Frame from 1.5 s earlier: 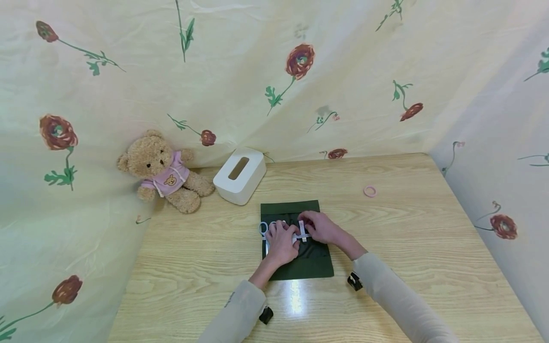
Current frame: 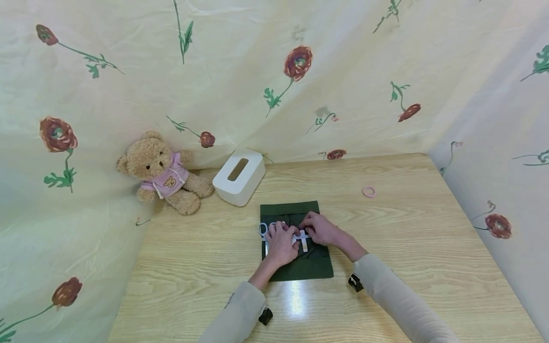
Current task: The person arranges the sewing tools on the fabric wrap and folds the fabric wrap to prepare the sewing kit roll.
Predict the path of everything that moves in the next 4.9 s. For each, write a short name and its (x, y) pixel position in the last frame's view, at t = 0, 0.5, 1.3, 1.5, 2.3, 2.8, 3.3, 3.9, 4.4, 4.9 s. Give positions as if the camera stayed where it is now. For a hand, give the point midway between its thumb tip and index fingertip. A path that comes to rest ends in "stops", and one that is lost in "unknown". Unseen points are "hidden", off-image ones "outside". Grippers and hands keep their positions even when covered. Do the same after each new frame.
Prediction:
left hand: (307, 239) (305, 219) (304, 216) (296, 219) (280, 248) (278, 265) (272, 261) (269, 243) (290, 257) (282, 257)
right hand: (312, 229) (306, 252) (307, 288) (317, 285) (341, 261) (340, 265) (345, 263) (339, 238) (333, 236) (327, 249)

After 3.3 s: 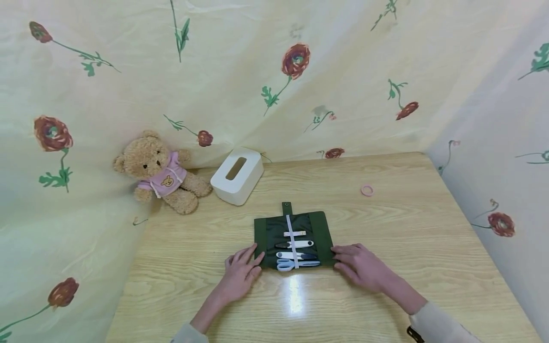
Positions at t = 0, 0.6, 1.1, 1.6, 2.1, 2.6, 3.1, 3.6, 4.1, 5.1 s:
dark green fabric tool wrap: (294, 241) (294, 237) (292, 235) (293, 235) (292, 231) stops
left hand: (270, 260) (267, 243) (289, 256) (280, 256) (277, 249) (273, 222) (279, 227) (291, 238) stops
right hand: (343, 263) (337, 237) (332, 235) (325, 249) (328, 239) (328, 217) (326, 212) (321, 212) (298, 207) (299, 224)

